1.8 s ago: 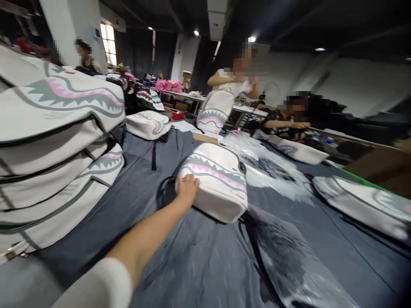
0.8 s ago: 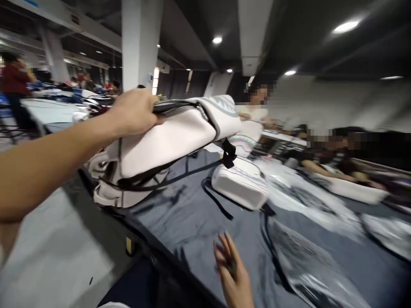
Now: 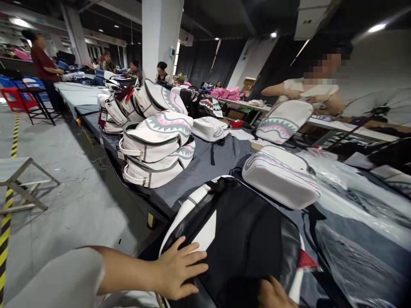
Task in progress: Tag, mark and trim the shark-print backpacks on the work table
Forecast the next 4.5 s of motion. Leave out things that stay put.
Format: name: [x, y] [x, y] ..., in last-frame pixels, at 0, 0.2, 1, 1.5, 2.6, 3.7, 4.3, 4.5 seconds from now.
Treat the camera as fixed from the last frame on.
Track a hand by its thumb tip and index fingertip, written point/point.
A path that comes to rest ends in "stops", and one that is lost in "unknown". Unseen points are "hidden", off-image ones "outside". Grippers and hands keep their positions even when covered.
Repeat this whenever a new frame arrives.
white shark-print backpack: [234, 244] [246, 264] [209, 227] [229, 241] [226, 225] [229, 225] [230, 224] [230, 222]
green marker pen: hidden hidden [254, 263] outside outside [322, 306] outside outside
left hand: [195, 292]/[212, 272] outside/[221, 296] [256, 235]/[240, 219] [267, 270]/[273, 255] [270, 277]/[270, 272] [271, 273]/[268, 271] stops

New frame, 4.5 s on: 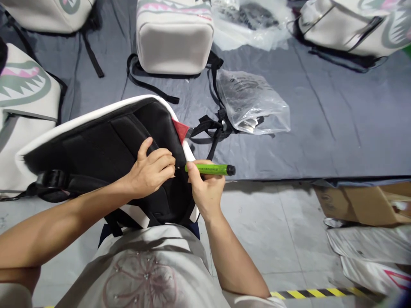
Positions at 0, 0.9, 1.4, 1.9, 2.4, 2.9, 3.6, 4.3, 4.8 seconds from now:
white shark-print backpack: [116, 161] [116, 155] [115, 160] [119, 236] [178, 223] [177, 210] [171, 198] [164, 198] [159, 196]
green marker pen: [209, 169] [208, 171] outside hidden [179, 217] [177, 207] [185, 194] [174, 180] [168, 179]
left hand: [173, 170]/[170, 172] [172, 171]/[170, 172] [166, 176]/[153, 171] [141, 245]/[116, 224] [145, 184]/[144, 145] [156, 163]/[161, 129] [155, 168]/[172, 138] [155, 166]/[168, 128] [158, 165]/[168, 128]
right hand: [188, 162]/[187, 168] [189, 163]/[188, 167] outside outside [168, 200]/[155, 200] [169, 195]/[159, 195] [172, 189]/[171, 175] [162, 181]/[160, 176] [159, 182]/[154, 176]

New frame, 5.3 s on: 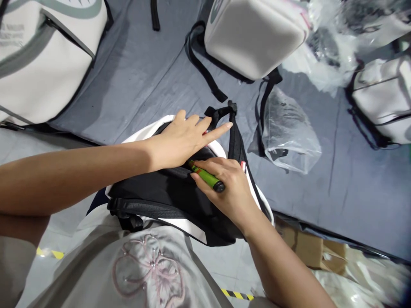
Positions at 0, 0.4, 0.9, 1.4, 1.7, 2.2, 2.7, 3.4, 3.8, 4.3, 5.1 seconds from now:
white shark-print backpack: [186, 184] [184, 184] [180, 184] [182, 182] [185, 183] [196, 196] [205, 203] [198, 196] [192, 194] stops
green marker pen: [207, 176] [202, 179] [203, 179] [202, 178] [205, 177] [189, 178] [191, 180] [183, 173] [178, 173] [177, 173] [181, 170]
left hand: [195, 150]/[231, 124] [191, 145]/[229, 124] [192, 144]/[228, 124] [191, 143]/[228, 125] [190, 143]/[227, 125] [165, 159]/[206, 114] [158, 152]/[202, 122] [153, 146]/[193, 117] stops
right hand: [195, 173]/[193, 167] [191, 169]/[190, 167] [192, 168]/[191, 168] [193, 166]/[192, 167] [192, 166]/[192, 165] [180, 170]/[179, 166] [179, 175]/[179, 168] [173, 170]/[168, 161] [171, 170]/[167, 160] [168, 170]/[164, 160] [172, 172]/[167, 165]

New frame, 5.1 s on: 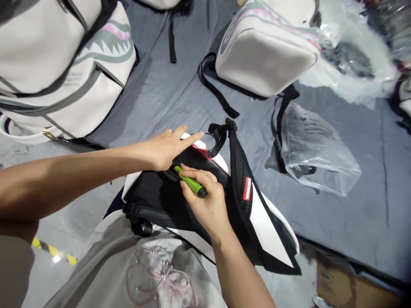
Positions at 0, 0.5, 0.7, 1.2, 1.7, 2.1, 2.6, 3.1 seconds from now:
white shark-print backpack: [202, 204] [203, 203] [204, 204] [202, 204] [190, 200] [213, 194] [203, 194] [194, 211]
green marker pen: [191, 182] [191, 183] [191, 183] [192, 183] [380, 209] [365, 207] [341, 205] [310, 201]
small black tag: hidden hidden hidden hidden hidden hidden [313, 169] [262, 185]
left hand: [167, 160]/[201, 135] [166, 159]/[201, 135] [166, 159]/[201, 136] [167, 158]/[199, 135] [170, 155]/[195, 134] [166, 156]/[194, 135] [167, 154]/[195, 133] [175, 164]/[199, 128]
right hand: [182, 184]/[178, 177] [183, 183]/[179, 177] [183, 184]/[180, 178] [180, 181]/[178, 174] [358, 194]/[350, 180] [295, 167]/[301, 163] [323, 179]/[313, 174] [283, 192]/[269, 189]

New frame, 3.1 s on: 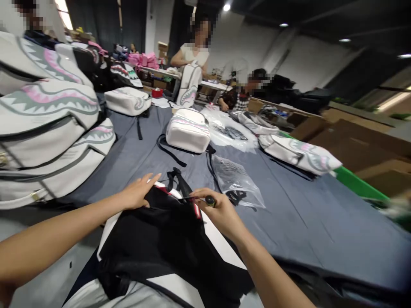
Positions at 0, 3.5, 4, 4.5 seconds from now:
white shark-print backpack: [167, 248] [197, 119] stops
white shark-print backpack: [48, 124] [55, 112] outside [130, 222]
left hand: [145, 204]/[158, 175] [76, 130]/[58, 124] outside [78, 211]/[76, 203]

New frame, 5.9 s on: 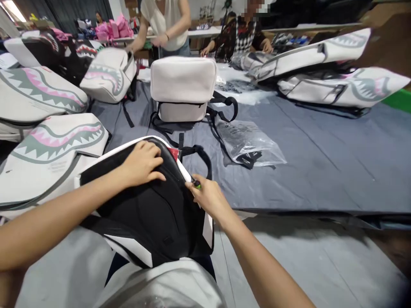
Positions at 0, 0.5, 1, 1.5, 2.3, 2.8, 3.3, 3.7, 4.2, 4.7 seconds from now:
white shark-print backpack: [151, 204] [144, 194] [139, 192] [138, 186] [136, 182] [135, 182] [141, 188] [151, 203] [171, 234] [171, 222]
green marker pen: [196, 183] [206, 176] [205, 179] [200, 178] [201, 173] [200, 176] [206, 179] [195, 198] [191, 227] [189, 217]
left hand: [166, 173]/[156, 161] [178, 186]/[175, 176] [179, 185]/[176, 179] [177, 183]/[177, 180] [178, 182]/[176, 180] [178, 183]/[176, 179] [176, 183]/[174, 175] [174, 188]/[167, 178] [161, 189]/[169, 166] [165, 190]/[179, 150]
right hand: [187, 182]/[189, 179] [189, 175]/[194, 171] [193, 174]/[192, 179] [185, 174]/[186, 177] [185, 171]/[186, 179] [186, 172]/[186, 182] [192, 176]/[194, 178] [178, 186]/[179, 174] [179, 211]/[168, 208] [179, 218]/[172, 198]

